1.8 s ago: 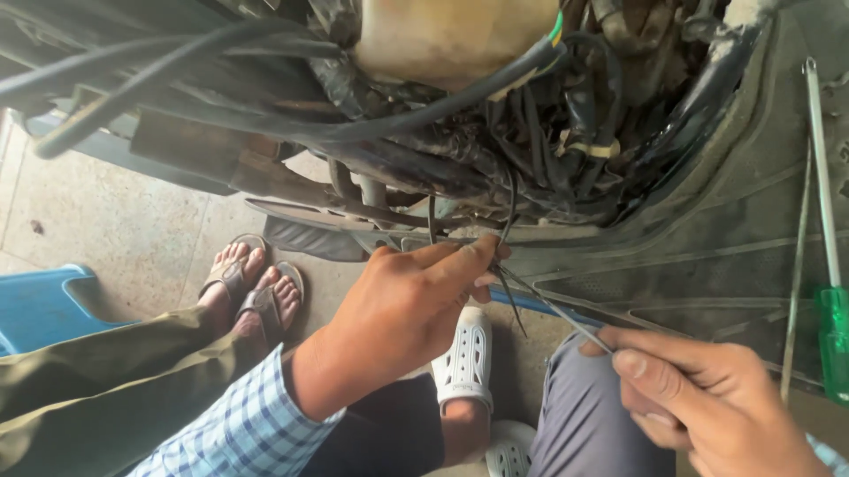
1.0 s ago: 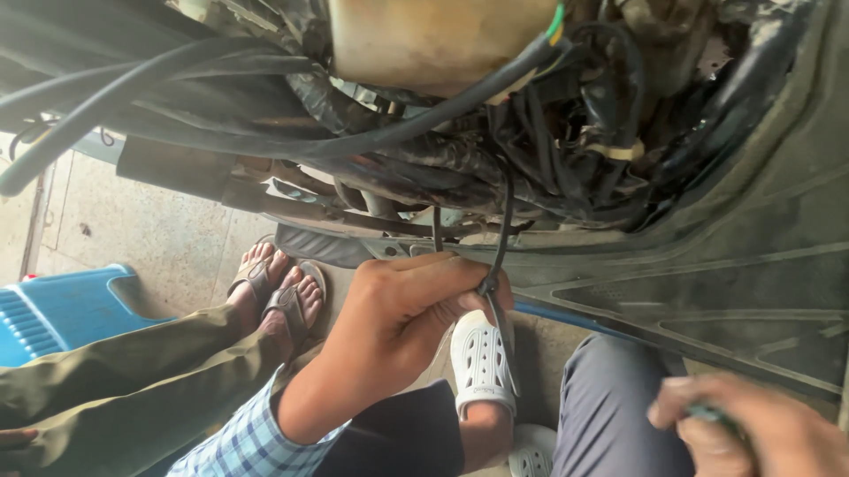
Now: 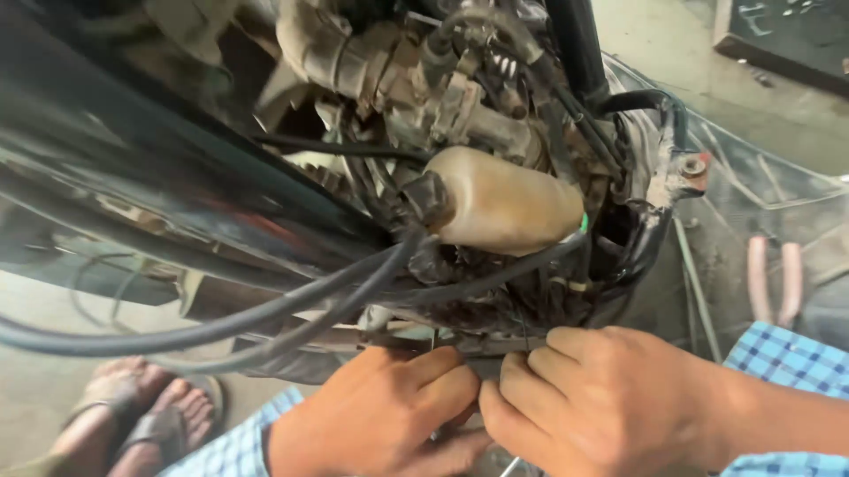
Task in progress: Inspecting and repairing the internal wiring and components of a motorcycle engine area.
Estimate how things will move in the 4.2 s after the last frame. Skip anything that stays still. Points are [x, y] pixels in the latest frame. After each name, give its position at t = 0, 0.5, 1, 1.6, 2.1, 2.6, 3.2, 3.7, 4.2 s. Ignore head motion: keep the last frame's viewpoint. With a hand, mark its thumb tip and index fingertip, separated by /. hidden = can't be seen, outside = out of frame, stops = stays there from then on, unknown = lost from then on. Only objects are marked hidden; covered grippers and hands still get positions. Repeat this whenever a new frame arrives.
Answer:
small green-handled screwdriver: [512, 465] [507, 466] [638, 447] outside outside outside outside stops
black zip tie: [436, 339] [462, 366] [489, 395] [507, 390] [486, 362] [488, 398] [484, 392] [479, 397] [470, 397]
left hand: [478, 443]/[451, 405] [471, 445]/[453, 416] [477, 413]/[482, 386] [500, 409]/[504, 384] [498, 386]/[481, 391] [474, 372]/[511, 375] [466, 376]/[512, 384] [466, 380]/[511, 384] [452, 378]/[504, 379]
right hand: [535, 421]/[503, 378] [506, 433]/[494, 396] [652, 471]/[658, 443] outside outside outside outside outside outside

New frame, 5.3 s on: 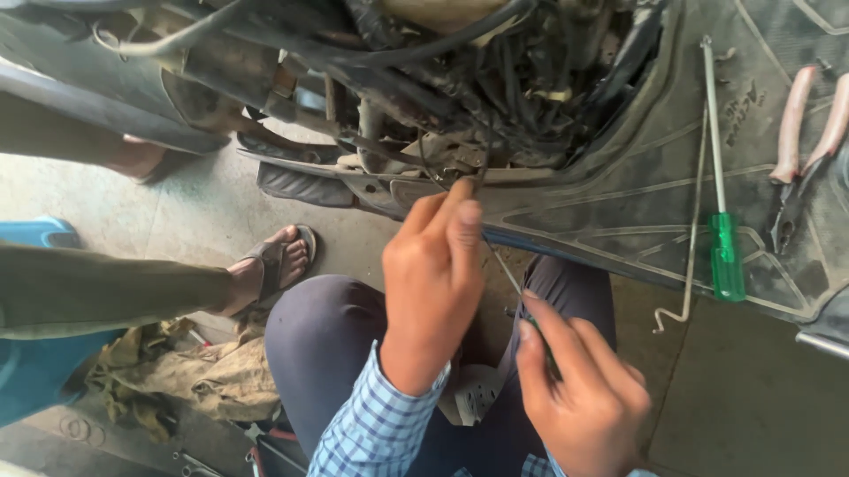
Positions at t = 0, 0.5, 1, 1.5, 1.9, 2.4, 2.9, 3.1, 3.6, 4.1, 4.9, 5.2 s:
small green-handled screwdriver: [523, 297] [521, 288] [497, 293] [504, 275] [505, 268] [491, 251] [554, 248] [544, 267] [537, 206] [700, 216] [613, 209] [613, 209]
black zip tie: [480, 175] [496, 190] [479, 190] [476, 176] [482, 168] [464, 155] [463, 163] [463, 166] hidden hidden [484, 274] outside
left hand: [472, 204]/[472, 177] [485, 181]/[476, 206] [469, 186]/[492, 195] [442, 176]/[491, 173] [457, 167]/[504, 178] [441, 169]/[486, 177] [421, 157]/[474, 168] [432, 168]/[486, 178] [449, 119]/[501, 156] [575, 119]/[580, 142] [451, 288]/[440, 291] [371, 202]/[376, 171]
right hand: [529, 319]/[533, 292] [543, 327]/[545, 299] [528, 333]/[528, 296] [516, 315]/[519, 281] [524, 314]/[527, 274] [500, 328]/[504, 280] [528, 289]/[525, 246] [531, 313]/[526, 270] [535, 272]/[533, 227] [785, 287]/[771, 227] [538, 266]/[538, 210] [601, 21]/[572, 14]

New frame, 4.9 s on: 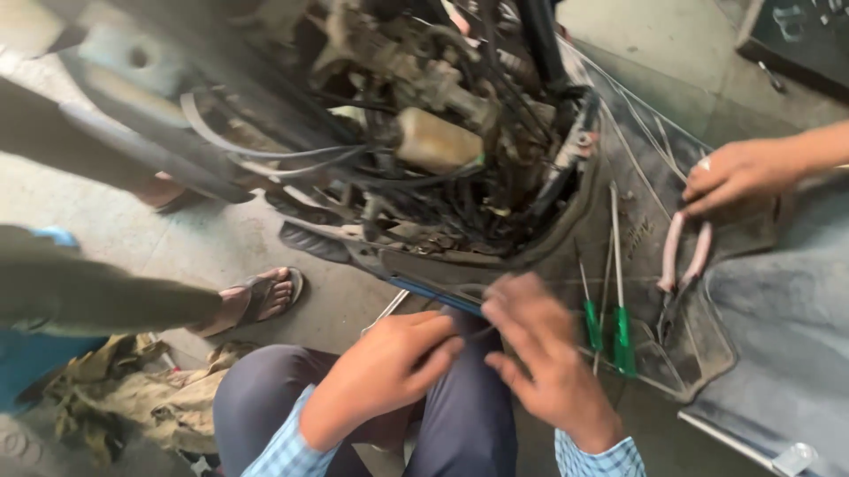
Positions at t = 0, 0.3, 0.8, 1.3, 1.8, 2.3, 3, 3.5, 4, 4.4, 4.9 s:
black zip tie: [475, 334] [579, 154] [444, 254] [461, 233] [483, 237] [505, 241] [439, 181] [427, 215] [405, 218] [387, 221] [417, 231]
yellowed plastic reservoir bottle: [439, 140] [439, 140] [439, 140] [439, 140] [417, 184] [424, 209] [378, 195] [382, 177] stops
left hand: [450, 341]/[439, 341] [401, 265]/[406, 240] [392, 268]/[368, 219] [393, 242]/[377, 195] [407, 222]/[426, 208] [408, 211]/[429, 194] [348, 237]/[355, 191] [335, 237]/[329, 209] [345, 251]/[338, 237] [400, 241]/[394, 227] [399, 236]/[397, 226]
right hand: [514, 334]/[520, 291] [579, 183]/[562, 173] [421, 122]/[419, 145] [412, 129]/[409, 146] [438, 145]/[440, 151] [491, 159]/[488, 153] [384, 155]/[385, 140] [369, 171]/[369, 173] [394, 221]/[376, 201] [388, 207]/[395, 197] [420, 191]/[426, 201]

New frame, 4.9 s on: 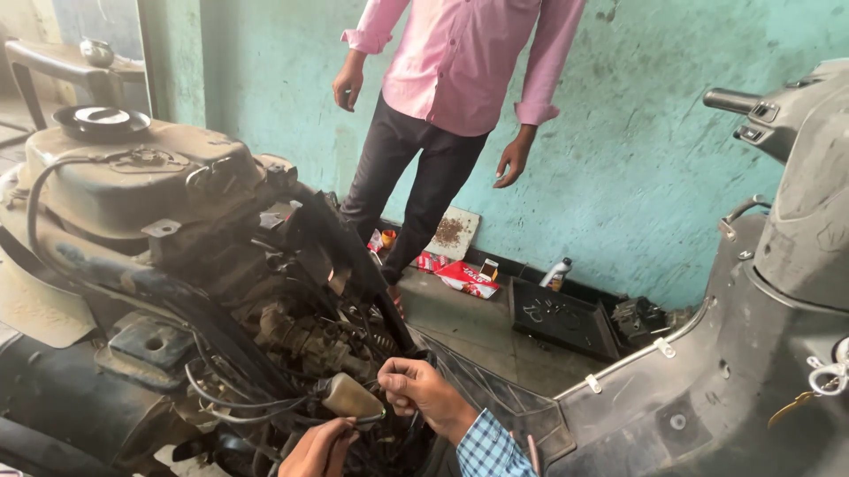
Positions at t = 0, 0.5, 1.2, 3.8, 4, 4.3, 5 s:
black zip tie: [371, 417] [371, 383] [367, 359] hidden hidden [386, 459] [400, 393]
left hand: [348, 430]/[347, 420] [347, 402]/[339, 390] [362, 415]/[354, 402] unknown
right hand: [385, 377]/[385, 387] [396, 336]/[391, 346] [379, 347]/[379, 353] unknown

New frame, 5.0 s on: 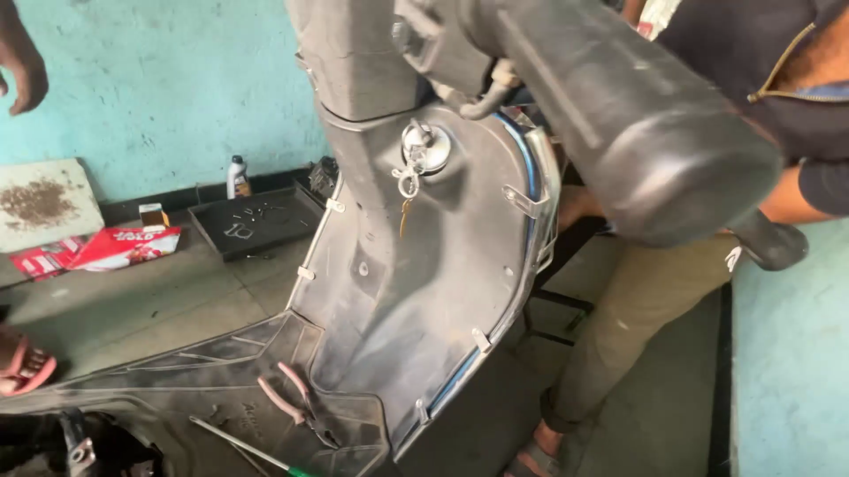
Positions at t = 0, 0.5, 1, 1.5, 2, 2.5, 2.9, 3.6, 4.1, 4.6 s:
black zip tie: [159, 375] [125, 322] [137, 468] outside outside [215, 466] [65, 405] hidden hidden hidden
left hand: [275, 377]/[277, 356] [110, 468]/[86, 462] outside outside outside outside outside outside outside outside
right hand: [458, 311]/[451, 307] [110, 299]/[115, 303] [158, 404]/[168, 415] outside outside [207, 455]/[208, 460] [66, 384]/[47, 389] [85, 426]/[58, 423] [61, 429]/[44, 429] [41, 397]/[33, 407]

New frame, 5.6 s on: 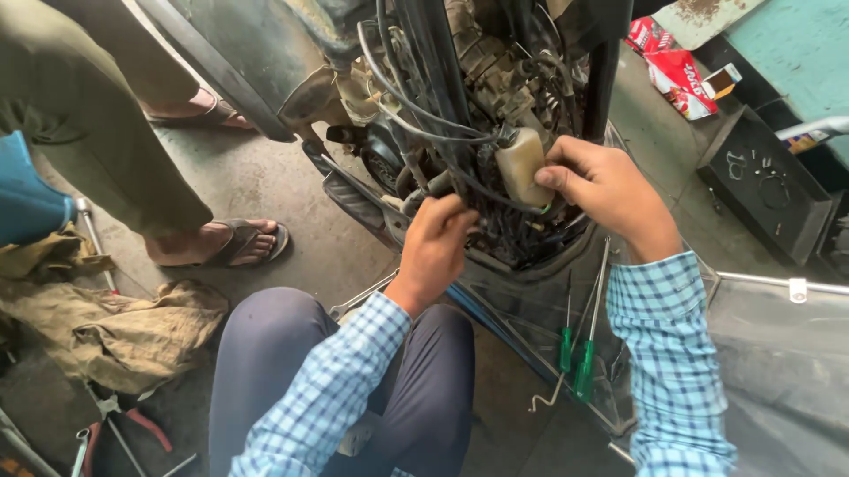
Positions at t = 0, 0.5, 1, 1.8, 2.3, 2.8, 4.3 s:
left hand: [469, 221]/[475, 209] [484, 204]/[491, 195] [476, 201]/[487, 192] [462, 203]/[475, 184] [472, 197]/[475, 183] stops
right hand: [539, 171]/[549, 172] [544, 172]/[546, 176] [517, 205]/[533, 199] [513, 167]/[523, 155] [503, 175]/[514, 171] [501, 179]/[508, 172] [513, 186]/[508, 183]

